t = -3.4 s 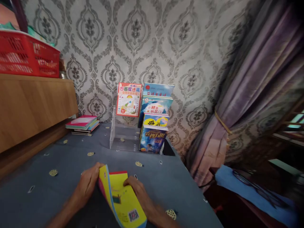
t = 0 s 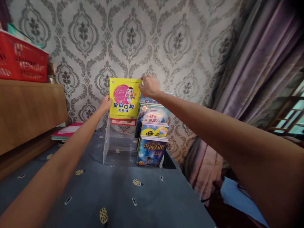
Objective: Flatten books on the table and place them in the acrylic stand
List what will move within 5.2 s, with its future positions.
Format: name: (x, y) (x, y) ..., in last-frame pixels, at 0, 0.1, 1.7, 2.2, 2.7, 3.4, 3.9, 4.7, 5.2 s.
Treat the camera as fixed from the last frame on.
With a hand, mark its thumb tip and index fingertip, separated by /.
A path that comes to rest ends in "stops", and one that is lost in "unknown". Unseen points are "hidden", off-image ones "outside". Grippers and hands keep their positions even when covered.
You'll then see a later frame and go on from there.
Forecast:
left hand: (113, 100)/(113, 99) (114, 100)/(113, 99) (115, 108)/(117, 104) (115, 107)/(117, 105) unknown
right hand: (140, 84)/(140, 80) (140, 84)/(140, 81) (142, 93)/(141, 93) (142, 92)/(141, 93) (142, 92)/(141, 93) (141, 91)/(141, 93) (137, 84)/(142, 91) (144, 90)/(139, 90) (142, 92)/(139, 92)

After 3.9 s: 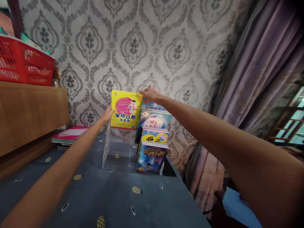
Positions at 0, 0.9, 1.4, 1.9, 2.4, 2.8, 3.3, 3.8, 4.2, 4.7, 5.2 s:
left hand: (116, 111)/(117, 107) (115, 110)/(116, 109) (115, 110)/(117, 109) (115, 110)/(117, 109) (114, 110)/(116, 110) (114, 110)/(115, 110) (115, 109)/(115, 108) (113, 109)/(112, 110) (95, 135)/(95, 135) (77, 145)/(76, 136) (70, 144)/(73, 140)
right hand: (138, 90)/(143, 98) (145, 96)/(140, 96) (143, 98)/(140, 98) (144, 98)/(139, 97) (146, 96)/(140, 95) (146, 95)/(141, 93) (138, 101)/(133, 99) (108, 183)/(102, 182) (94, 203)/(88, 201) stops

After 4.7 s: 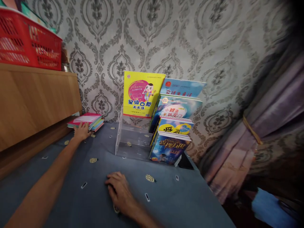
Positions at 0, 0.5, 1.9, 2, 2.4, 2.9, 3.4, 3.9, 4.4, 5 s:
pink booklet: (85, 120) (85, 121) (87, 144) (87, 143) (88, 146) (89, 154) (90, 162) (91, 172) (93, 179) (122, 210)
left hand: (91, 131)/(89, 123) (84, 131)/(87, 126) (83, 145)/(79, 137) (83, 146)/(79, 139) (83, 152)/(80, 143) unknown
right hand: (110, 186)/(104, 183) (109, 187)/(103, 184) (109, 187)/(102, 185) (109, 187)/(102, 185) (108, 187)/(103, 185) (108, 189)/(102, 186) (113, 185)/(106, 182) (126, 192)/(119, 189) (131, 193)/(124, 190) (137, 185)/(130, 182)

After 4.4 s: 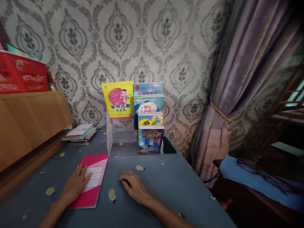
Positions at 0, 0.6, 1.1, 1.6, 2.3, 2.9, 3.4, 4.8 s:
pink booklet: (90, 178) (114, 192) (118, 195) (126, 183) (127, 182) (122, 185) (121, 183) (120, 182)
left hand: (89, 176)/(87, 167) (103, 176)/(105, 168) (113, 176)/(118, 167) (125, 163)/(125, 164) (124, 164)/(126, 161) (121, 163)/(126, 161) (122, 166)/(126, 162) (120, 166)/(122, 159)
right hand: (124, 181)/(118, 180) (128, 174)/(123, 174) (129, 173)/(128, 176) (133, 172)/(130, 164) (135, 169)/(134, 161) (140, 166)/(137, 162) (142, 164)/(137, 160) (127, 171)/(128, 161)

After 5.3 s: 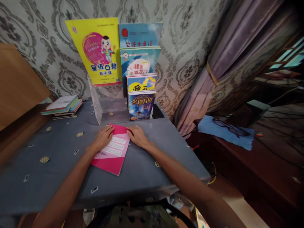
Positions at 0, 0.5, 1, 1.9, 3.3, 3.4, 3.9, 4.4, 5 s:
pink booklet: (113, 148) (107, 151) (107, 151) (107, 151) (109, 143) stops
left hand: (112, 133)/(115, 128) (124, 140)/(121, 135) (128, 142)/(125, 141) (127, 141)/(124, 140) (111, 134)/(109, 129) (111, 133)/(109, 129) (111, 133)/(109, 129) (112, 134)/(112, 132) (121, 158)/(125, 151)
right hand: (127, 131)/(125, 128) (131, 129)/(127, 127) (132, 127)/(128, 126) (130, 131)/(128, 134) (121, 132)/(117, 129) (121, 131)/(117, 128) (121, 134)/(118, 131) (125, 136)/(119, 134) (125, 136)/(119, 133)

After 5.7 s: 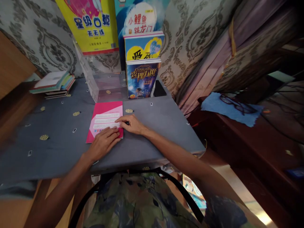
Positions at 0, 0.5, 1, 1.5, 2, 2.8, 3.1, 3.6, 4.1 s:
left hand: (119, 139)/(122, 135) (117, 139)/(121, 135) (106, 133)/(106, 127) (93, 124)/(97, 119) (92, 150)/(96, 143) (110, 136)/(113, 129) (115, 119)/(118, 114) (116, 111)/(119, 106) (98, 116)/(99, 109)
right hand: (121, 123)/(114, 123) (121, 124)/(114, 125) (116, 131)/(113, 127) (117, 140)/(113, 131) (117, 140)/(113, 131) (117, 138)/(114, 133) (117, 136)/(115, 134) stops

